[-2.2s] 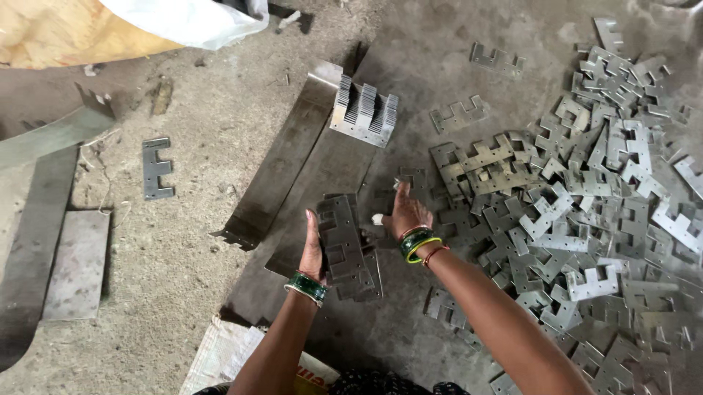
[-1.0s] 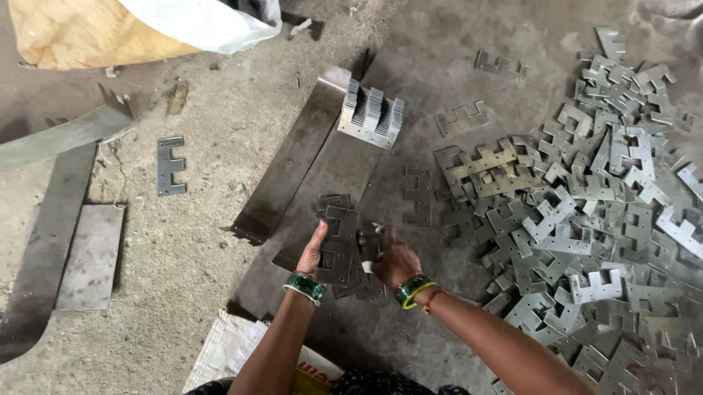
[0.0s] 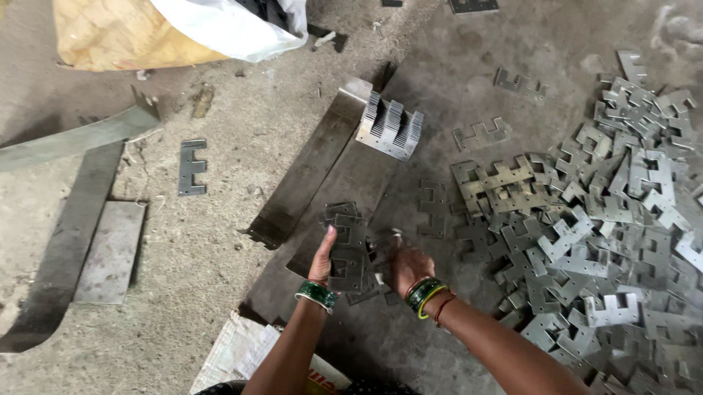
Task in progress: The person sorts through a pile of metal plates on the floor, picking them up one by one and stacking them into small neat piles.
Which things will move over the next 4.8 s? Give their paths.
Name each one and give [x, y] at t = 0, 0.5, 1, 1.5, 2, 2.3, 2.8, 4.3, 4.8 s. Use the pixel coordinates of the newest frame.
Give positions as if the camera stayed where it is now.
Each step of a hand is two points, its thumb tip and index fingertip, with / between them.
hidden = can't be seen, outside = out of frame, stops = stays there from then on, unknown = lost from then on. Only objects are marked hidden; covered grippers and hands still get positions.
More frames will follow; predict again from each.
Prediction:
bunch of dark E-shaped metal plates: [349, 250] [352, 247] [353, 233] [333, 235] [344, 227] [338, 228] [332, 232] hidden hidden
E-shaped metal plate: [383, 252] [395, 231] hidden hidden hidden hidden hidden hidden hidden
left hand: [331, 227]/[352, 231] [338, 233]/[353, 230] [347, 245]/[353, 226] [289, 190]/[318, 203] [282, 189]/[312, 188] [288, 199]/[315, 192] [322, 214]/[321, 209] [287, 129]/[292, 121] [348, 92]/[332, 82]
right hand: [390, 270]/[398, 242] [400, 236]/[408, 218] [373, 254]/[394, 208] [352, 248]/[361, 215] [354, 246]/[371, 209] [348, 252]/[364, 208] [352, 251]/[351, 222] [443, 269]/[446, 239] [519, 344]/[538, 328]

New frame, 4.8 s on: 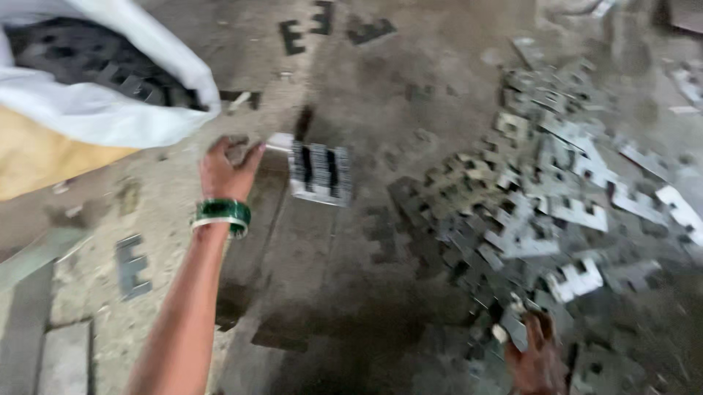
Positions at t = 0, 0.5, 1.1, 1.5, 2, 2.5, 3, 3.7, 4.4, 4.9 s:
long bent metal rod: hidden outside outside outside [475, 199] [482, 315] [595, 214] [660, 341] outside outside
bunch of grey E-shaped metal plates: hidden hidden hidden hidden hidden hidden hidden [452, 277] [474, 343] [440, 322]
shiny E-shaped metal plate: hidden hidden hidden [406, 173] [366, 185] [400, 265] [400, 271] hidden hidden hidden
left hand: [265, 148]/[248, 142] [442, 270]/[434, 250] [438, 209]/[437, 195] [402, 181]/[397, 181] [374, 184]/[371, 188] [385, 280]/[382, 274] [389, 271]/[385, 267] [434, 292]/[432, 281] [454, 327]/[472, 343] [442, 328]/[434, 340]
right hand: [508, 334]/[521, 312] [542, 343]/[556, 324] outside outside [479, 235]/[481, 215] outside [567, 280]/[581, 265] outside [511, 378]/[506, 354] [488, 280]/[503, 258]

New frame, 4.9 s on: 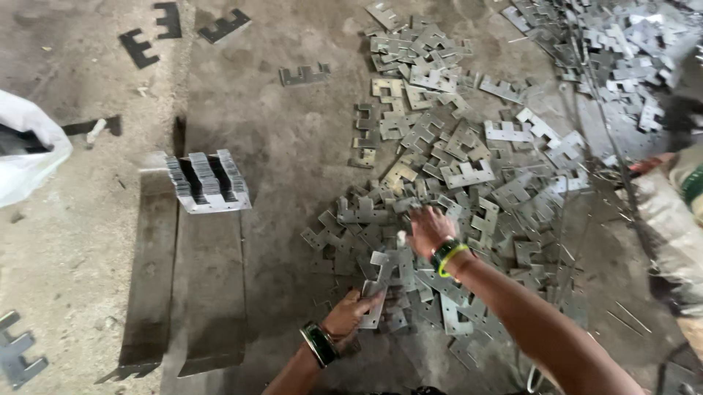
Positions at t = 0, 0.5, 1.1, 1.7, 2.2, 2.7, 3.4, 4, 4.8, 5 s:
bunch of grey E-shaped metal plates: [377, 289] [366, 299] [330, 279] [341, 297] [343, 295] [350, 293] [358, 292] [364, 308] [345, 307] [341, 306]
E-shaped metal plate: hidden hidden hidden hidden hidden [429, 241] [377, 273] hidden hidden hidden
left hand: [378, 293]/[377, 307] [353, 277]/[366, 283] [327, 269]/[335, 266] [308, 268]/[326, 271] [341, 274]/[326, 269] [352, 277]/[336, 272] [354, 286]/[336, 280] [359, 298]/[354, 292] [310, 282]/[319, 279] [303, 283]/[303, 279]
right hand: [407, 235]/[414, 211] [378, 244]/[367, 228] [379, 223]/[369, 196] [399, 257]/[412, 225] [420, 242]/[431, 218] [440, 241]/[446, 216] [415, 246]/[427, 235] [420, 290]/[414, 283] [403, 264]/[420, 239] [403, 268]/[412, 237]

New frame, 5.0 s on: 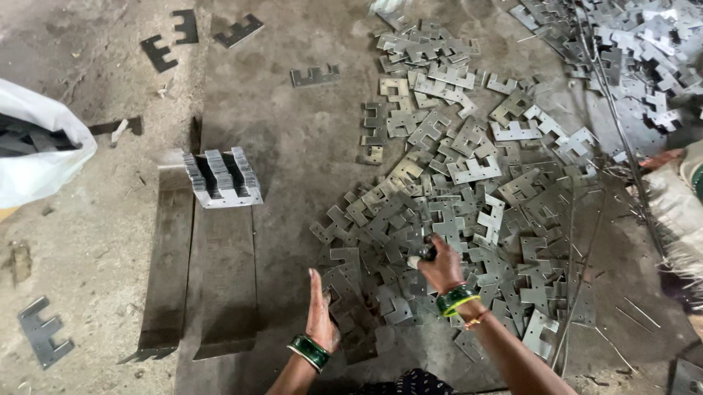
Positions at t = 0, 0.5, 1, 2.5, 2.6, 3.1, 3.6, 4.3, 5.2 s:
bunch of grey E-shaped metal plates: [349, 302] [344, 304] [344, 295] [362, 299] [363, 300] [371, 295] [370, 293] [363, 300] [362, 300]
left hand: [312, 278]/[313, 275] [311, 280]/[320, 286] [307, 272]/[332, 276] [343, 276]/[371, 283] [339, 271]/[359, 275] [356, 277]/[377, 284] [360, 286]/[375, 288] [338, 274]/[365, 278] [326, 268]/[355, 270]
right hand: [410, 265]/[420, 234] [403, 221]/[378, 205] [401, 256]/[374, 240] [434, 276]/[424, 249] [435, 280]/[417, 254] [464, 288]/[461, 268] [456, 273]/[454, 261] [426, 290]/[410, 275] [417, 294]/[415, 276]

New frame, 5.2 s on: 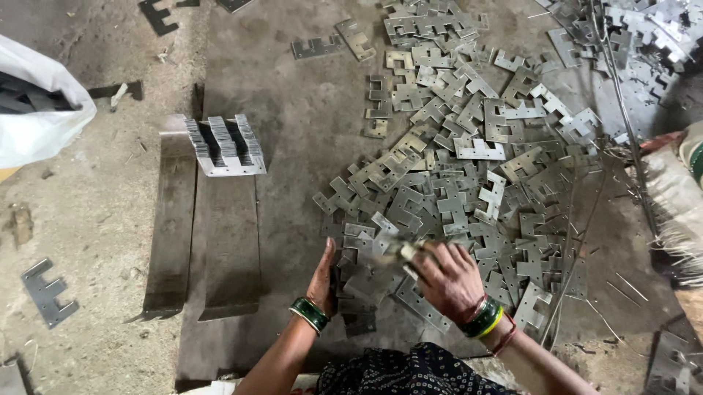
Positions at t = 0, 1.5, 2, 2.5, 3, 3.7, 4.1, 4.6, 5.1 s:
bunch of grey E-shaped metal plates: [362, 274] [367, 282] [369, 274] [372, 276] [359, 278] [336, 270] [320, 256] [261, 241] [253, 241]
left hand: [328, 242]/[355, 245] [335, 258]/[354, 255] [341, 255]/[353, 253] [349, 254]/[370, 260] [332, 256]/[352, 259] [297, 256]/[319, 259] [303, 254]/[323, 252] [269, 240]/[270, 244] [247, 260]/[239, 237]
right hand: [418, 268]/[416, 250] [451, 245]/[454, 231] [460, 290]/[462, 281] [443, 296]/[427, 281] [408, 189]/[388, 171] [402, 187]/[374, 164] [376, 209]/[372, 175] [291, 225]/[297, 173] [268, 253]/[266, 209]

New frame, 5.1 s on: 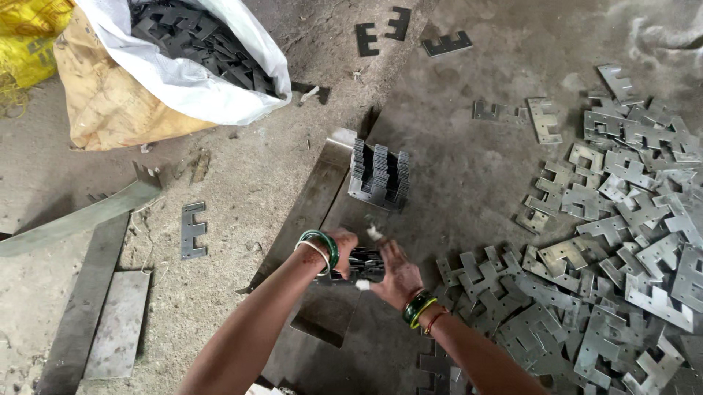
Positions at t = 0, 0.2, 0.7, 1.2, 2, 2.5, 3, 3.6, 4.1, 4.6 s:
bunch of grey E-shaped metal plates: [358, 266] [352, 263] [373, 207] [372, 197] stops
left hand: [345, 280]/[345, 253] [337, 291]/[337, 251] [339, 219]/[352, 186] [364, 212]/[339, 159] [351, 240]/[325, 185] [352, 238]/[339, 199] [370, 206]/[343, 158] [400, 269]/[388, 242] [491, 307]/[483, 276] [492, 346]/[487, 341]
right hand: [364, 282]/[380, 239] [359, 286]/[364, 246] [383, 234]/[402, 204] [367, 212]/[408, 174] [402, 254]/[428, 219] [382, 246]/[402, 217] [384, 213]/[427, 183] [533, 316]/[525, 286] [518, 355]/[499, 324] outside/[533, 375]

